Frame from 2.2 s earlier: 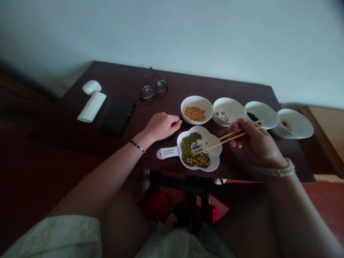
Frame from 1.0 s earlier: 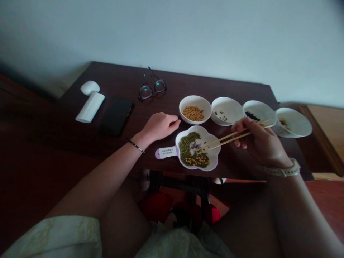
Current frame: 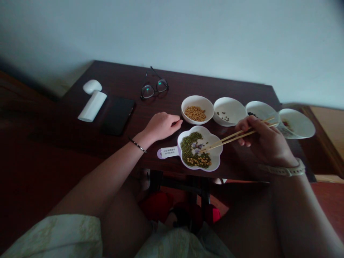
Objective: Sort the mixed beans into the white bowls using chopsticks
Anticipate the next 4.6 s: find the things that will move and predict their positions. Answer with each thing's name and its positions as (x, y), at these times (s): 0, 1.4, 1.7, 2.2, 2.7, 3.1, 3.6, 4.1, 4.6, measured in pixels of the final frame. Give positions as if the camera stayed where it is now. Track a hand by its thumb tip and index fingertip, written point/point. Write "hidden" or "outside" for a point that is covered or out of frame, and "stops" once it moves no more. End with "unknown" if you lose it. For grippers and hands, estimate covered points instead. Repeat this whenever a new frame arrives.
pair of wooden chopsticks: (238, 136) (249, 117) (256, 134) (262, 144) (258, 145) (255, 145) (250, 143) (257, 125) (243, 112)
flower-shaped dish with handle: (200, 148) (200, 148) (200, 148) (200, 148) (200, 148) (200, 148) (200, 149) (202, 150) (205, 154)
left hand: (181, 122)/(174, 129) (180, 123)/(173, 130) (179, 126)/(172, 134) (178, 129)/(172, 135) (179, 129)/(173, 135) (176, 127)/(172, 138) (184, 155)/(173, 163) (185, 156)/(175, 164) (185, 157)/(175, 166)
right hand: (248, 116)/(246, 131) (275, 103)/(263, 114) (276, 113)/(268, 129) (272, 122)/(261, 138) (273, 126)/(258, 139) (268, 126)/(256, 139) (266, 124)/(255, 137) (282, 108)/(280, 120) (273, 91)/(256, 108)

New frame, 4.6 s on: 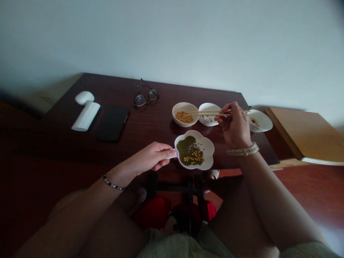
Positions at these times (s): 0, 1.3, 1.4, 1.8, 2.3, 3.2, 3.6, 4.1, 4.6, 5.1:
pair of wooden chopsticks: (218, 113) (237, 119) (239, 119) (240, 125) (229, 136) (229, 136) (228, 136) (231, 119) (222, 117) (208, 138)
left hand: (179, 153)/(170, 162) (174, 146)/(164, 155) (174, 147)/(163, 155) (173, 145)/(164, 153) stops
right hand: (235, 98)/(227, 110) (262, 104)/(251, 115) (264, 104)/(253, 116) (262, 108)/(253, 121) (241, 118)/(232, 132) (240, 117)/(234, 130) (239, 118)/(234, 130) (245, 106)/(247, 114) (239, 103)/(233, 114) (217, 120)/(212, 132)

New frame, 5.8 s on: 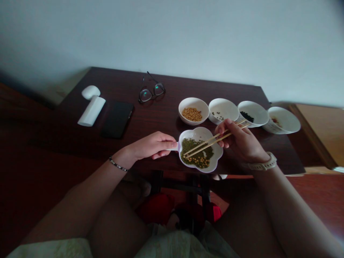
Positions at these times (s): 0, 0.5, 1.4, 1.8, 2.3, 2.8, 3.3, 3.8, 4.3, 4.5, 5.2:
pair of wooden chopsticks: (216, 139) (217, 139) (227, 126) (221, 137) (219, 139) (225, 132) (233, 119) (220, 136) (216, 135) (217, 135) (232, 114)
right hand: (226, 119)/(221, 134) (227, 119)/(223, 134) (244, 107)/(238, 120) (234, 115)/(227, 130) (231, 119)/(224, 134) (242, 111)/(238, 126) (252, 106)/(246, 116) (229, 117)/(226, 131) (225, 116)/(221, 131) (225, 116)/(222, 131) (249, 99)/(244, 111)

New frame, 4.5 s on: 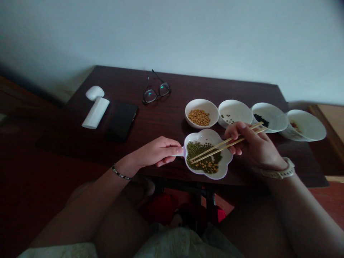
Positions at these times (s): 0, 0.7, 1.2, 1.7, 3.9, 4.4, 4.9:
pair of wooden chopsticks: (228, 143) (246, 120) (232, 141) (229, 141) hidden outside (242, 197)
flower-shaped dish with handle: (208, 154) (208, 154) (208, 154) (208, 154) (210, 158) (211, 162) (208, 161)
right hand: (239, 123)/(235, 139) (269, 103)/(262, 117) (242, 120)/(240, 136) (238, 121)/(236, 136) unknown

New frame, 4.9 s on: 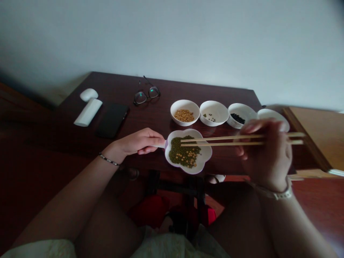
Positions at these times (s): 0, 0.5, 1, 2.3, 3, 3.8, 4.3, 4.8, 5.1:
pair of wooden chopsticks: (211, 175) (227, 139) (230, 138) (225, 113) (228, 131) (234, 131) (236, 132) (235, 131) (239, 126)

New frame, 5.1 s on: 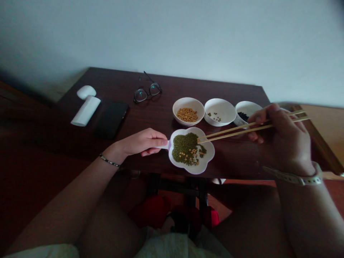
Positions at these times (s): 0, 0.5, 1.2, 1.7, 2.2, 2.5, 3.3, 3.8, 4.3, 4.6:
pair of wooden chopsticks: (252, 128) (227, 110) (231, 112) (227, 134) (216, 139) (218, 137) (226, 117) (214, 136) (217, 132) (215, 133)
right hand: (269, 104)/(259, 123) (248, 90)/(237, 107) (255, 91)/(243, 107) (244, 107)/(234, 127) (227, 114)/(220, 133) (234, 110)/(227, 130) (248, 95)/(237, 111) (228, 111)/(220, 131) (228, 111)/(222, 129) (226, 112)/(220, 130)

